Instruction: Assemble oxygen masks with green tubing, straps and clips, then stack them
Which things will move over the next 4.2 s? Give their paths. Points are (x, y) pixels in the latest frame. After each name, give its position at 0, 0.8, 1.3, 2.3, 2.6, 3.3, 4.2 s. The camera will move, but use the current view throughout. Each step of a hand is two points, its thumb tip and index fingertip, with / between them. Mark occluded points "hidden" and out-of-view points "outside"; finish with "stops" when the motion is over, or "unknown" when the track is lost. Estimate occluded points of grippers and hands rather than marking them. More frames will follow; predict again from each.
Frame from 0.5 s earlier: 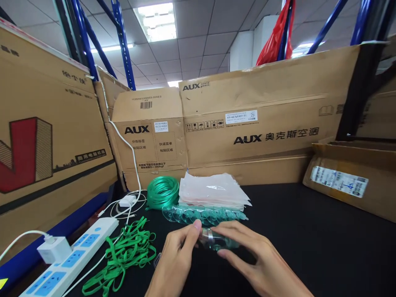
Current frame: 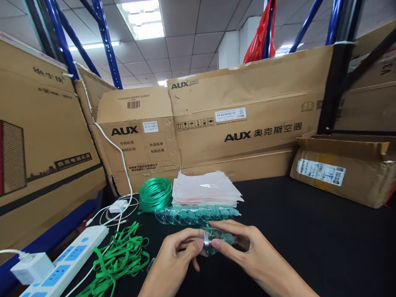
clear green oxygen mask: (215, 241) (217, 240) (218, 239) (223, 249) (221, 251) (223, 248) (233, 272)
silver metal nose clip: (206, 239) (211, 232) (211, 232) (208, 246) (207, 249) (209, 248) (220, 267)
left hand: (206, 237)/(212, 240) (212, 237)/(213, 243) (210, 235)/(213, 242) (212, 256)/(214, 238) (213, 258)/(213, 240) (213, 256)/(220, 240) (161, 273)/(169, 252)
right hand: (211, 239)/(204, 221) (212, 230)/(204, 220) (212, 231)/(202, 224) (215, 250)/(217, 241) (222, 263)/(213, 243) (213, 240)/(212, 244) (234, 286)/(225, 260)

